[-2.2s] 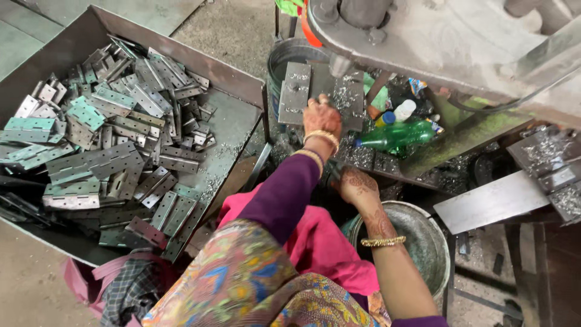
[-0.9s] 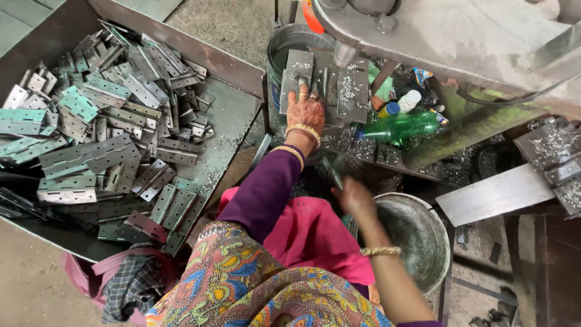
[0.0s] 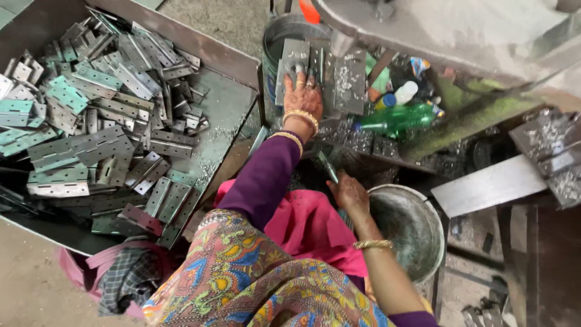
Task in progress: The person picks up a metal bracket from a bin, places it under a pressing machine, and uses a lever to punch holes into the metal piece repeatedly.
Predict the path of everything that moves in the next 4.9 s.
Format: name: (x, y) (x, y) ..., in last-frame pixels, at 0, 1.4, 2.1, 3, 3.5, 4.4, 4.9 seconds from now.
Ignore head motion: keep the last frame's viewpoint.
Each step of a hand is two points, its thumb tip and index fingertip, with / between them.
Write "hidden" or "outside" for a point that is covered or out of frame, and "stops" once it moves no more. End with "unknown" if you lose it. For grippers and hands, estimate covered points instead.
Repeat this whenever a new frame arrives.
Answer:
metal press lever handle: (329, 169) (329, 185) (336, 182) (330, 172) (329, 172) (326, 172) (331, 169)
grey steel hinge: (320, 65) (306, 79) hidden hidden hidden hidden hidden
dark steel hinge: (172, 144) (172, 144) (187, 131) (323, 80) (321, 60) (318, 57) (321, 71)
left hand: (314, 98)/(312, 87) (308, 101)/(304, 97) (197, 150)/(196, 141) (317, 129)/(312, 126) (322, 106)/(317, 99) (319, 99)/(318, 94) (315, 97)/(311, 95)
right hand: (327, 182)/(338, 181) (327, 198)/(340, 197) (333, 194)/(344, 189) (328, 191)/(340, 186) (330, 191)/(341, 186) (327, 189)/(339, 183) (330, 186)/(343, 179)

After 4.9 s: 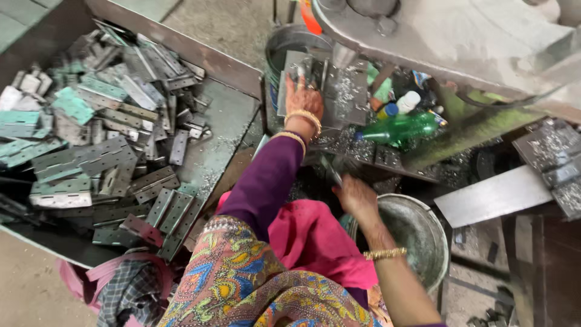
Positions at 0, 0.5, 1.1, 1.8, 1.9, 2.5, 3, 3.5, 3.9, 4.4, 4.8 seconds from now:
metal press lever handle: (332, 173) (333, 170) (336, 175) (338, 170) (334, 174) (332, 181) (336, 189) (337, 185) (340, 184) stops
brownish steel hinge: hidden hidden (326, 109) (319, 91) (319, 85) (320, 79) (308, 84) hidden hidden hidden hidden
narrow folded steel hinge: (179, 147) (179, 147) (179, 147) (179, 147) (179, 147) (179, 147) (179, 147) (179, 147) (187, 152) (193, 165) (326, 74)
pale green steel hinge: hidden hidden hidden hidden hidden hidden hidden (209, 132) (223, 143) stops
left hand: (315, 101)/(311, 99) (315, 103)/(314, 95) (320, 124)/(315, 125) (321, 114)/(316, 114) (322, 107)/(316, 103) (317, 109)/(313, 96) (304, 101)/(303, 89) (223, 155)/(221, 147) (207, 158)/(205, 155) (203, 166)/(204, 165) (300, 113)/(296, 94)
right hand: (332, 189)/(345, 182) (335, 183)/(344, 179) (342, 177)/(344, 176) (337, 187)/(347, 182) (332, 188)/(343, 179) (328, 195)/(340, 185) (335, 203)/(346, 201) (338, 202)/(350, 197) (340, 200)/(353, 196) (337, 196)/(349, 186) (338, 194)/(347, 186)

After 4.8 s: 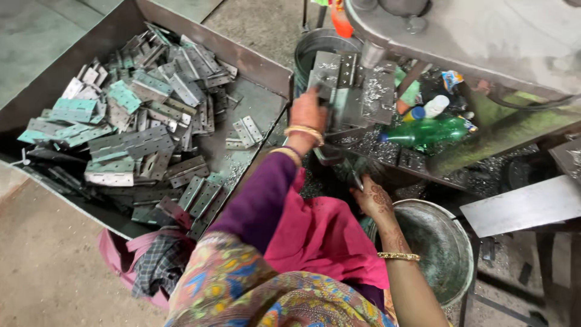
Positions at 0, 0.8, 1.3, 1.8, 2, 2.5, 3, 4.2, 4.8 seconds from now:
left hand: (319, 108)/(317, 90) (345, 114)/(340, 106) (347, 104)/(345, 93) (339, 102)/(339, 91) (341, 100)/(340, 95) (333, 130)/(335, 117) (340, 116)/(338, 115) (343, 97)/(339, 93) (336, 102)/(335, 93)
right hand: (352, 189)/(362, 183) (355, 184)/(364, 174) (348, 192)/(359, 185) (344, 199)/(358, 188) (351, 188)/(363, 186) (353, 180)/(361, 179) (354, 178)/(361, 172) (352, 188)/(366, 182) (344, 198)/(353, 195)

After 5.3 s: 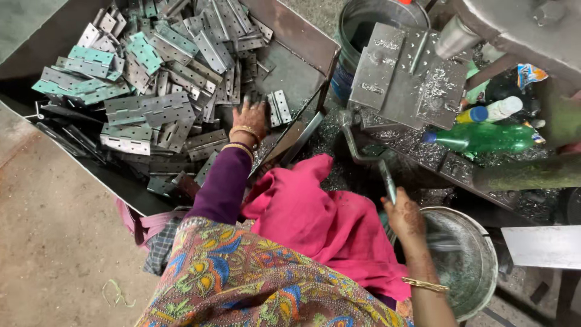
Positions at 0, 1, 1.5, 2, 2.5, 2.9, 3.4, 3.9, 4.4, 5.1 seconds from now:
metal press lever handle: (388, 182) (392, 179) (388, 172) (393, 165) (393, 163) (392, 162) (389, 163) (392, 166) stops
pale green steel hinge: (279, 108) (261, 105) (421, 50) (413, 57) (411, 45) (407, 55) (410, 43) hidden hidden hidden
grey steel hinge: (253, 100) (311, 85) (364, 71) hidden hidden hidden hidden (418, 104) (406, 97) (414, 66)
left hand: (265, 127)/(262, 100) (268, 115)/(266, 108) (326, 101)/(339, 83) (395, 102)/(386, 91) (398, 84)/(392, 75) (393, 85)/(387, 82) (399, 70)/(395, 63) (380, 123)/(390, 108) (392, 117)/(387, 109) (401, 88)/(396, 83)
right hand: (383, 198)/(395, 195) (387, 196)/(398, 193) (385, 189)/(397, 185) (394, 176)/(405, 171) (394, 177)/(406, 178) (390, 179)/(402, 179) (386, 182)/(400, 177) (385, 179)/(400, 176) (389, 180)/(405, 173) (387, 182)/(401, 178)

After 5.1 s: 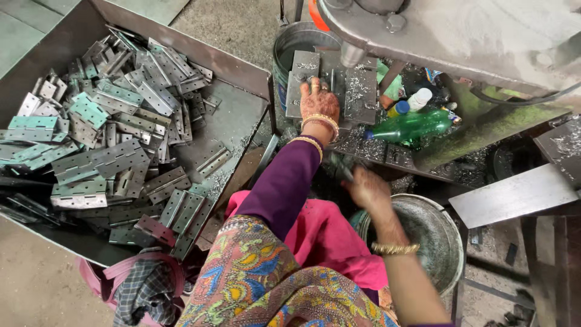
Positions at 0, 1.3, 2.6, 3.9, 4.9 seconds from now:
metal press lever handle: (344, 170) (346, 188) (343, 169) stops
long steel hinge: (214, 162) (214, 152) (332, 67) stops
left hand: (331, 101)/(326, 98) (249, 159)/(237, 158) (332, 113)/(326, 109) (331, 100)/(328, 90) (328, 93)/(324, 88)
right hand: (342, 184)/(354, 178) (347, 204)/(358, 199) (343, 181)/(355, 175) (345, 189)/(353, 180) (343, 184)/(356, 180)

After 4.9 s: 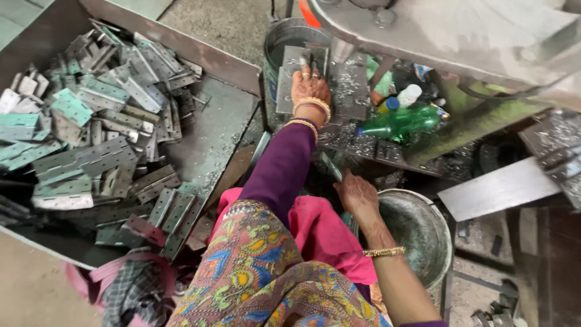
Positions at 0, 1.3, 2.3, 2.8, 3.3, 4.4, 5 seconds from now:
metal press lever handle: (331, 168) (331, 169) (333, 174) (336, 165) (338, 173) (339, 183) (341, 181)
green-grey steel hinge: (170, 210) (170, 210) (170, 210) (170, 210) (170, 210) (155, 217) (331, 77)
reddish steel hinge: (144, 230) (144, 230) (144, 230) (144, 230) (144, 230) (148, 234) (158, 232)
left hand: (318, 93)/(314, 88) (319, 94)/(315, 89) (322, 118)/(315, 117) (318, 107)/(313, 104) (320, 100)/(316, 97) (187, 205)/(179, 205) (191, 176)/(175, 159)
right hand: (335, 185)/(346, 180) (333, 187)/(345, 178) (340, 172)/(344, 168) (340, 174)/(348, 172) (341, 182)/(348, 179) (340, 196)/(353, 193) (341, 195)/(354, 191)

